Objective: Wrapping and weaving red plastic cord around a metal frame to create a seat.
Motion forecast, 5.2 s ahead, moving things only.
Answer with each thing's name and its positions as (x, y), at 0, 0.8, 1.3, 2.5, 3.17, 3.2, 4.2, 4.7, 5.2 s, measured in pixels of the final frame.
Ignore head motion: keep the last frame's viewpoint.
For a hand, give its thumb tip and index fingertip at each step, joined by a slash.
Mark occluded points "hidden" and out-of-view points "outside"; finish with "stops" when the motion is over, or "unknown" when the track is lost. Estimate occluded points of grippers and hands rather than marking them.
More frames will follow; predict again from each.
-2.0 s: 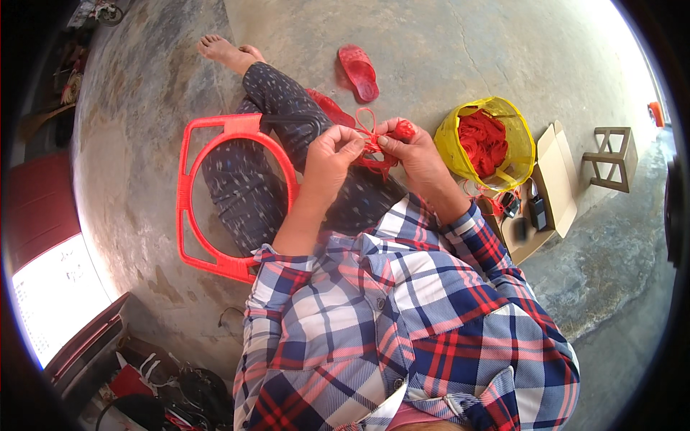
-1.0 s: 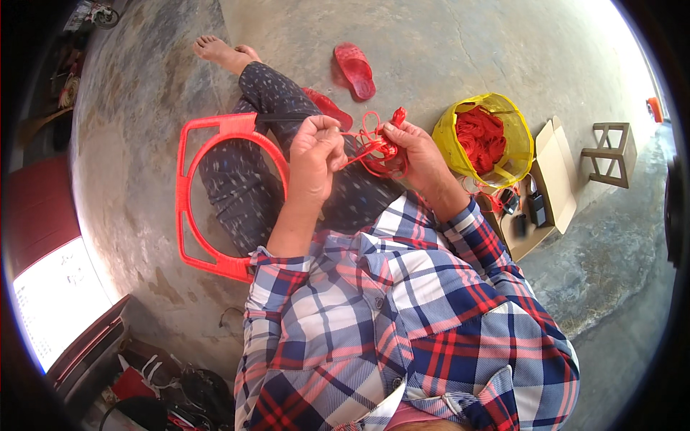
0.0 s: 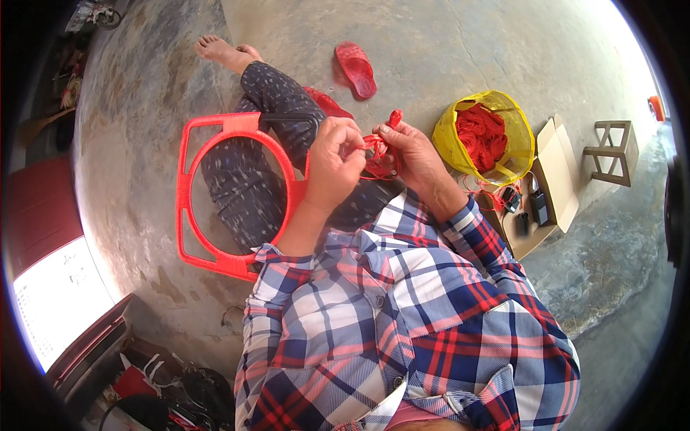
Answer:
bundle of red plastic cord: (382, 148) (428, 120) (508, 122) (376, 128) (323, 102) (317, 109) (339, 134) (388, 131) (425, 126)
left hand: (360, 152)/(361, 146) (278, 137)/(270, 126) (261, 142)/(251, 136) (286, 137)/(307, 144) (291, 136)/(315, 141) (290, 137)/(313, 141) (283, 136)/(307, 139) (284, 136)/(303, 137) (275, 141)/(288, 129)
right hand: (384, 124)/(380, 130) (451, 107)/(433, 104) (533, 114)/(523, 107) (372, 130)/(361, 122) (325, 114)/(320, 99) (333, 111)/(329, 94) (333, 143)/(331, 150) (376, 116)/(378, 126) (312, 134)/(306, 130)

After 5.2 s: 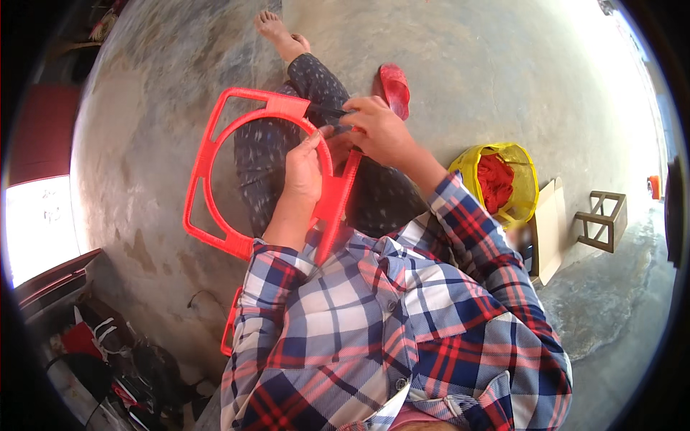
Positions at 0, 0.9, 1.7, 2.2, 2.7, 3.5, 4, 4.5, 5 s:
bundle of red plastic cord: (458, 158) (533, 169) (395, 158) (368, 182) (370, 124) (526, 173) (396, 145) (420, 161) hidden
left hand: (315, 131)/(328, 125) (339, 143)/(353, 143) (340, 144)/(350, 139) (331, 135)/(350, 144) (339, 134)/(357, 143) (329, 129)/(350, 139) (335, 134)/(354, 143) (336, 134)/(353, 139) (319, 129)/(327, 122)
right hand: (351, 137)/(346, 130) (532, 174)/(534, 175) (389, 163)/(388, 159) (379, 185)/(362, 173) (358, 126)/(355, 116) (547, 163)/(541, 165) (394, 135)/(388, 131) (409, 147)/(403, 151) (350, 132)/(348, 127)

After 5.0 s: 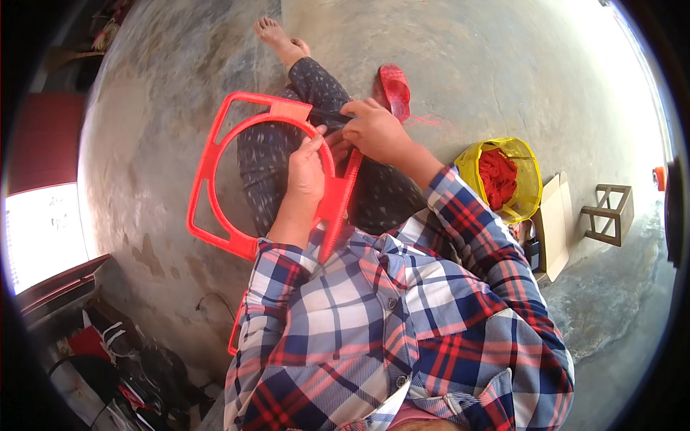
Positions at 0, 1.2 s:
left hand: (316, 133)/(324, 125) (322, 137)/(338, 140)
right hand: (347, 134)/(345, 129) (646, 224)/(641, 224)

